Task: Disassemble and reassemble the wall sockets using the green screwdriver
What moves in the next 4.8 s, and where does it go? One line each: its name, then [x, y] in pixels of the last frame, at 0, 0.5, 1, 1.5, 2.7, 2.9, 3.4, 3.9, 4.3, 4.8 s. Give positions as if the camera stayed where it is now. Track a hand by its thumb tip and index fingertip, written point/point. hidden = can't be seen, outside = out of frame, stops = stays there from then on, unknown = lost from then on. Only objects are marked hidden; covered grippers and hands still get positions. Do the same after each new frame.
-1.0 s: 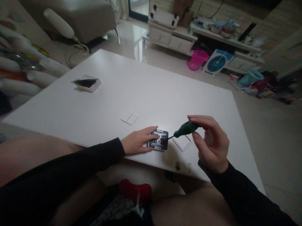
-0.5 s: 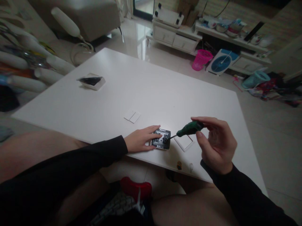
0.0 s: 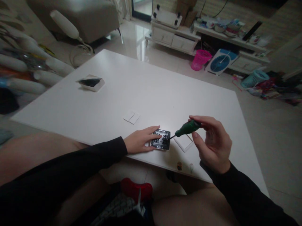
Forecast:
green screwdriver: [184, 130] [184, 130] [184, 130] [185, 128] [185, 129] [184, 129] [198, 126] [174, 138] [169, 139] [168, 140]
right hand: [190, 133]/[194, 118] [185, 134]/[191, 119] [184, 134]/[190, 118] [185, 133]/[190, 116] [181, 134]/[189, 115] [185, 132]/[192, 113] [190, 124]/[196, 112] [170, 140]/[170, 139] stops

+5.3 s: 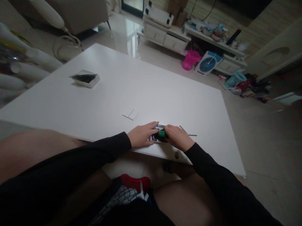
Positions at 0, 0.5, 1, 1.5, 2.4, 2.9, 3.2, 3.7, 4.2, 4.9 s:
green screwdriver: [165, 134] [163, 134] [162, 136] [163, 135] [176, 128] [172, 131] stops
small metal screw: hidden hidden hidden hidden [164, 132] [158, 131] stops
left hand: [154, 142]/[159, 132] [154, 142]/[160, 131] [154, 142]/[160, 131] [154, 142]/[160, 131] [157, 139]/[159, 125] [158, 134]/[158, 133] [157, 131]/[156, 131] [157, 132]/[157, 131] [156, 132]/[157, 132] [157, 134]/[157, 134]
right hand: [166, 135]/[165, 133] [165, 135]/[163, 131] [164, 136]/[161, 134] [166, 136]/[161, 134] [168, 131]/[169, 128] [160, 133]/[163, 130] [160, 131]/[163, 129] [159, 131]/[163, 130] stops

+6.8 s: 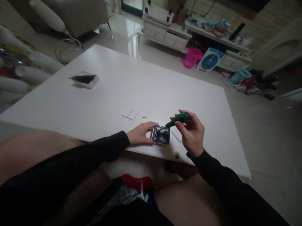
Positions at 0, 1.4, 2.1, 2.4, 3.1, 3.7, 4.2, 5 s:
green screwdriver: [173, 122] [172, 123] [168, 124] [168, 123] [169, 122] [169, 122] [165, 122] [175, 125]
right hand: [174, 122]/[179, 112] [166, 124]/[176, 121] [163, 127]/[170, 120] [164, 128]/[171, 114] [164, 126]/[176, 113] [166, 125]/[176, 113] [164, 126]/[167, 113] [176, 123]/[178, 115]

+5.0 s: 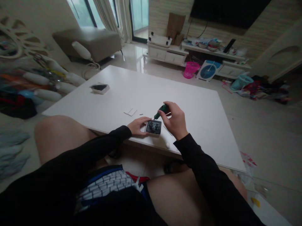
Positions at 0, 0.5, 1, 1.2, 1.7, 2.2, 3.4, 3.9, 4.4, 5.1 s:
wall socket with exposed black face: [153, 128] [154, 127] [158, 127] stops
left hand: [148, 133]/[153, 120] [149, 133]/[152, 119] [155, 132]/[156, 119] stops
right hand: [160, 111]/[162, 105] [158, 110]/[160, 103] [159, 109]/[158, 102] [160, 107]/[163, 102] [158, 106]/[161, 101] [160, 105]/[162, 99] [161, 107]/[160, 100] stops

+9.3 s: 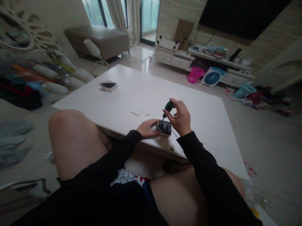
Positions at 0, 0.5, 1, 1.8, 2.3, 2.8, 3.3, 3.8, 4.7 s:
green screwdriver: [166, 112] [166, 112] [167, 111] [171, 109] [187, 104] [186, 105] [185, 105] [184, 106] [183, 107]
left hand: [160, 134]/[161, 121] [160, 134]/[161, 121] [160, 133]/[161, 121] [160, 134]/[161, 120] [159, 125]/[159, 126] stops
right hand: [168, 110]/[168, 100] [167, 110]/[169, 101] [167, 110]/[170, 100] [172, 109]/[177, 96] [188, 102]/[199, 90] [187, 103]/[196, 91] [185, 104]/[192, 93] [183, 104]/[190, 94] [182, 105]/[188, 95]

